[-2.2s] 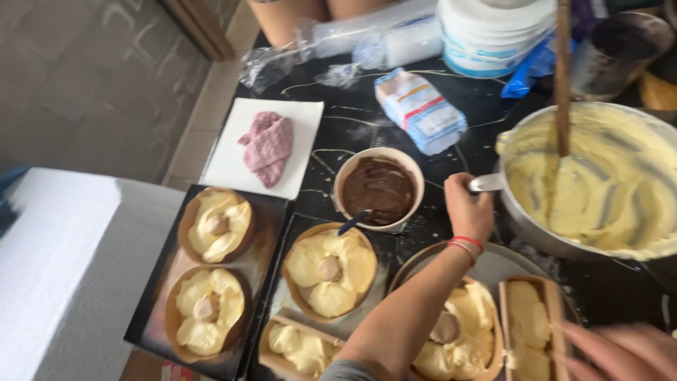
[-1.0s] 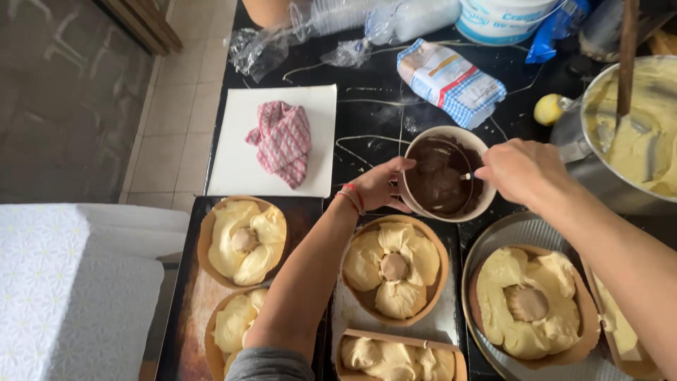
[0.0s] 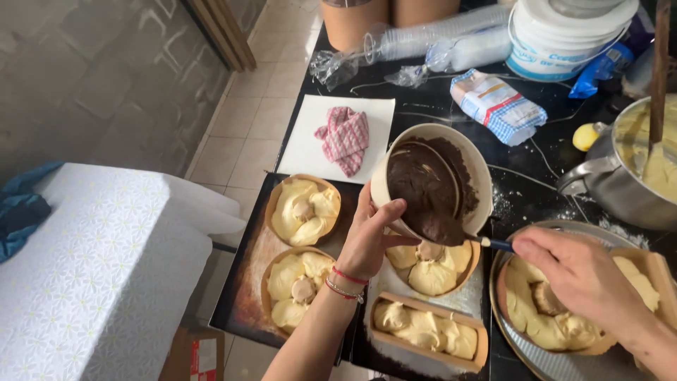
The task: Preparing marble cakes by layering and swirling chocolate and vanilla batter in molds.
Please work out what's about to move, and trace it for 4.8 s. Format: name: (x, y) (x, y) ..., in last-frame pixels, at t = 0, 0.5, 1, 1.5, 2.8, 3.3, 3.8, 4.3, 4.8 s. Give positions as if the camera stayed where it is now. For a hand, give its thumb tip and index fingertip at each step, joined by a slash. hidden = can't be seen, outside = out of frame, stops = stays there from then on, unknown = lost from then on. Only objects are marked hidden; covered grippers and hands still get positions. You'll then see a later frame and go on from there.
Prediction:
cream bowl of chocolate batter: (432, 184) (314, 211) (304, 217) (315, 214) (340, 202) (337, 205) (483, 241) (620, 241) (565, 224)
spoon with dark blue handle: (473, 238) (478, 221) (465, 222) (476, 226) (455, 272) (464, 278) (549, 254) (543, 300) (583, 292)
left hand: (399, 203)/(389, 171) (300, 238)/(295, 211) (289, 247)/(282, 216) (306, 245)/(292, 215) (347, 237)/(304, 201) (355, 245)/(307, 199) (438, 267)/(428, 192) (533, 268)/(497, 199) (492, 250)/(454, 200)
right hand: (516, 247)/(514, 244) (501, 232)/(507, 230) (478, 230)/(485, 228) (498, 239)/(507, 240) (472, 289)/(479, 283) (479, 295)/(485, 294) (583, 274)/(595, 271) (611, 324)/(600, 323) (631, 319)/(647, 322)

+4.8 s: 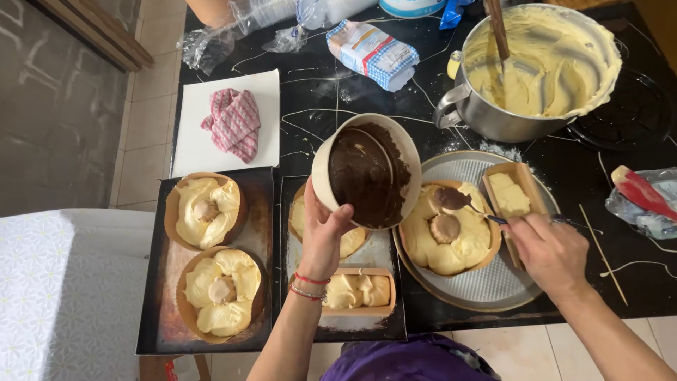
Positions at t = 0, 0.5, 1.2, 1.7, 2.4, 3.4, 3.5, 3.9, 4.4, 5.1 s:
cream bowl of chocolate batter: (366, 171) (351, 183) (411, 198) (390, 186) (389, 197) (416, 205) (421, 196) (432, 206) (461, 219) (385, 202)
spoon with dark blue handle: (481, 213) (495, 212) (455, 237) (555, 244) (545, 242) (543, 286) (545, 275) (540, 284) (537, 261) (433, 256)
left hand: (349, 207)/(320, 167) (339, 220)/(308, 172) (382, 237)/(366, 172) (374, 225)/(349, 173) (375, 236)/(343, 177) (402, 250)/(364, 175) (406, 252)/(367, 175) (423, 258)/(387, 180) (430, 259)/(410, 178) (357, 265)/(328, 176)
right hand: (505, 228)/(517, 228) (512, 227)/(526, 232) (485, 250)/(489, 242) (583, 279)/(576, 275) (551, 262)/(564, 271) (548, 305)/(563, 317) (552, 308)/(566, 317) (555, 311)/(569, 326) (567, 290)/(586, 277) (465, 269)/(462, 274)

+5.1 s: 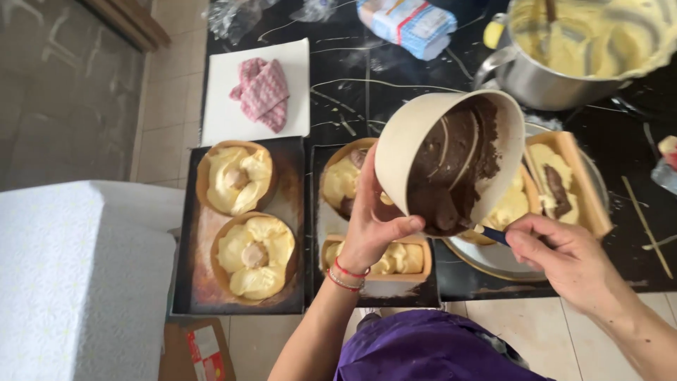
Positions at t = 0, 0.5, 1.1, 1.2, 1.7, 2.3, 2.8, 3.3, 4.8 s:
cream bowl of chocolate batter: (450, 162) (295, 162) (259, 177) (259, 176) (277, 191) (306, 204) (256, 174) (219, 174) (195, 167)
spoon with dark blue handle: (478, 229) (416, 241) (400, 246) (420, 249) (432, 255) (346, 191) (283, 203) (282, 210) (308, 221)
left hand: (422, 225)/(384, 138) (273, 214)/(258, 169) (237, 231)/(220, 180) (231, 233)/(219, 179) (256, 244)/(236, 177) (260, 264)/(256, 184) (213, 226)/(223, 161) (185, 210)/(198, 152) (177, 209)/(173, 151)
right hand: (514, 242)/(509, 247) (446, 250)/(446, 239) (426, 262)/(426, 252) (445, 270)/(449, 259) (458, 277)/(471, 270) (368, 206)/(365, 204) (311, 177)/(312, 175) (301, 218)/(307, 211) (318, 235)/(323, 234)

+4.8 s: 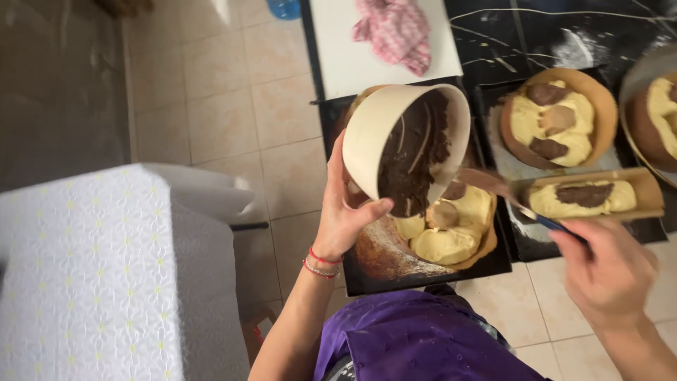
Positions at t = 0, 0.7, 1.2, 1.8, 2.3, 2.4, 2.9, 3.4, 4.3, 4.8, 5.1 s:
cream bowl of chocolate batter: (406, 149) (418, 147) (361, 130) (360, 131) (399, 151) (400, 141) (422, 156) (416, 141) (395, 21) (405, 43) (326, 50)
spoon with dark blue handle: (524, 211) (441, 220) (461, 234) (515, 266) (513, 258) (503, 253) (484, 177) (435, 132) (417, 119) (408, 113) (438, 95)
left hand: (389, 204)/(345, 130) (396, 207)/(359, 126) (349, 186)/(309, 132) (349, 190)/(303, 128) (389, 207)/(336, 125) (393, 210)/(342, 126) (391, 205)/(368, 126) (365, 182)/(359, 106) (370, 90)/outside (397, 117)/(339, 26) (334, 109)/(276, 64)
right hand: (550, 225)/(567, 224) (476, 229)/(470, 242) (482, 253)/(490, 248) (535, 289)/(547, 278) (532, 277)/(549, 278) (535, 281)/(549, 279) (517, 211)/(536, 203) (485, 149)/(477, 146) (490, 41)/(498, 39) (438, 119)/(436, 137) (466, 109)/(459, 113)

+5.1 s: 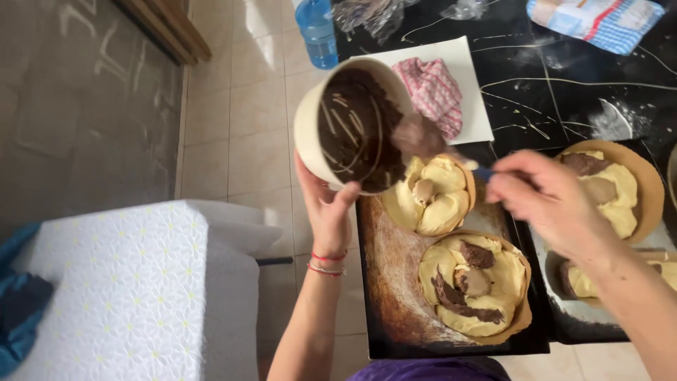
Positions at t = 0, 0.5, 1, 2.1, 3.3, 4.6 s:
cream bowl of chocolate batter: (353, 126) (343, 147) (345, 146) (398, 142) (500, 60) (552, 58)
spoon with dark blue handle: (465, 163) (469, 165) (477, 173) (454, 133) (497, 259) (374, 227)
left hand: (360, 184)/(306, 135) (351, 197)/(294, 154) (357, 197)/(296, 152) (381, 200)/(340, 126) (451, 72)/(463, 75) (385, 260)/(392, 260)
right hand: (496, 179)/(487, 181) (490, 174)/(500, 179) (496, 179)/(506, 184) (475, 154)/(465, 137) (524, 283)/(514, 273) outside

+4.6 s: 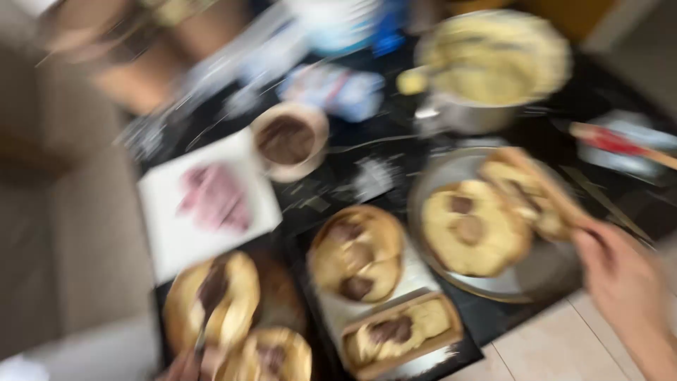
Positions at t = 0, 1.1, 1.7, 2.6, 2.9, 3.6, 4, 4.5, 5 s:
spoon with dark blue handle: (204, 323) (200, 329) (196, 336) (211, 372) (215, 339) (198, 345) (186, 339) (234, 203) (299, 135)
left hand: (217, 355)/(233, 348) (179, 337)/(203, 345) (175, 362)/(184, 356) outside/(196, 373) (198, 373)/(204, 341) (167, 374)/(185, 345) (167, 370)/(184, 348) (212, 200)/(233, 218) (295, 119)/(283, 135)
right hand: (574, 236)/(577, 227) (284, 319)/(226, 308) (284, 316)/(252, 292) (269, 340)/(251, 289) (269, 341)/(246, 294) (300, 314)/(272, 290) (305, 326)/(309, 305) unknown

